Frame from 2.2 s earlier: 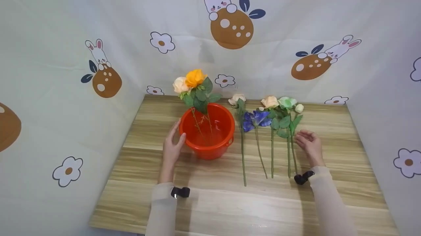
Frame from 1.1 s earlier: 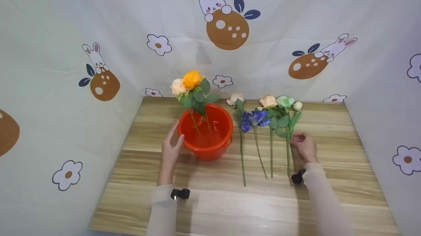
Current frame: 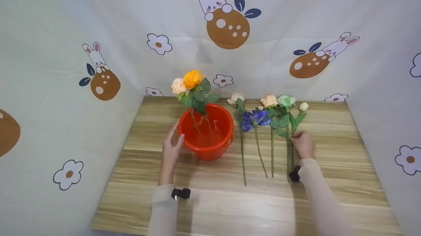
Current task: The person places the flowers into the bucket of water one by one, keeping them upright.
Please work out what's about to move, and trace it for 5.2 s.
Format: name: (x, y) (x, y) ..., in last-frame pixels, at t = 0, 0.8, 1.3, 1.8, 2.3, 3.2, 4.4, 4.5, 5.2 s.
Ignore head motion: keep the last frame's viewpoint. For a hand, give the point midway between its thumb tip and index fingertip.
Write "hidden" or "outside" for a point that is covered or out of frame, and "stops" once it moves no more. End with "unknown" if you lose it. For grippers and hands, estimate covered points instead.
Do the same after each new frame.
white tulip: (293, 128) (295, 129) (301, 126) (300, 119) (295, 112) (282, 97) (253, 82) (250, 82) (228, 82)
right hand: (290, 140) (291, 138) (296, 134) (296, 127) (290, 120) (277, 106) (248, 93) (246, 92) (224, 93)

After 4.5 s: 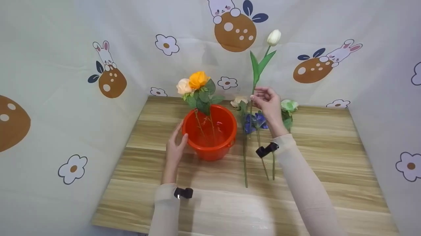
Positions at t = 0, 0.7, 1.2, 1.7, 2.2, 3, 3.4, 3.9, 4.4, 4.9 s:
white tulip: (255, 84) (233, 83) (227, 97) (219, 103) (217, 108) (215, 111) (215, 114) stops
right hand: (250, 94) (229, 94) (222, 107) (216, 114) (216, 118) (214, 120) (217, 112) (230, 106) (250, 104) (275, 108)

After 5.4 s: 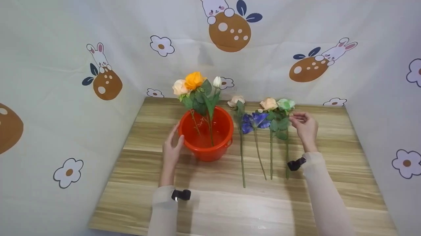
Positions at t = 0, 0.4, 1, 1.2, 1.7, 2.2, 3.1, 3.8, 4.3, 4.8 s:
pale green rose: (287, 134) (287, 134) (287, 134) (287, 134) (285, 133) (289, 134) (301, 122) (302, 112) (296, 106) (286, 95)
right hand: (289, 117) (292, 127) (289, 135) (286, 136) (284, 137) (288, 136) (299, 126) (298, 116) (292, 111) (282, 103)

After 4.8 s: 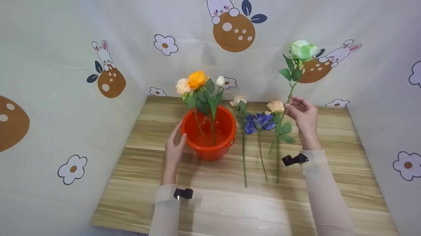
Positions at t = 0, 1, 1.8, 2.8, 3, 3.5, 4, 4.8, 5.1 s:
pale green rose: (289, 96) (262, 86) (244, 86) (237, 103) (235, 103) (232, 106) (227, 107) stops
right hand: (285, 103) (257, 94) (238, 96) (231, 110) (230, 110) (228, 112) (224, 113) (239, 112) (247, 113)

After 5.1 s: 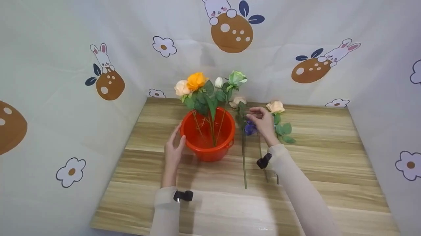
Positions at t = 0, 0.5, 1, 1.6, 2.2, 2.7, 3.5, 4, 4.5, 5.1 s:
peach rose with small bud: (278, 133) (278, 133) (278, 133) (278, 133) (278, 133) (278, 137) (281, 136) (284, 132) (288, 128) (288, 120)
right hand: (246, 114) (263, 120) (274, 128) (278, 137) (277, 142) (275, 145) (277, 142) (279, 139) (283, 134) (285, 128)

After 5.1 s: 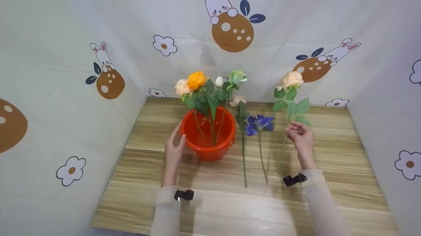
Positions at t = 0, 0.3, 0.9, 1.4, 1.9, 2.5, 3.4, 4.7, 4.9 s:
peach rose with small bud: (289, 119) (290, 114) (288, 106) (278, 93) (266, 85) (251, 84) (240, 100) (233, 113) (231, 114)
right hand: (285, 127) (285, 124) (282, 116) (274, 105) (261, 97) (245, 96) (234, 111) (229, 118) (228, 118)

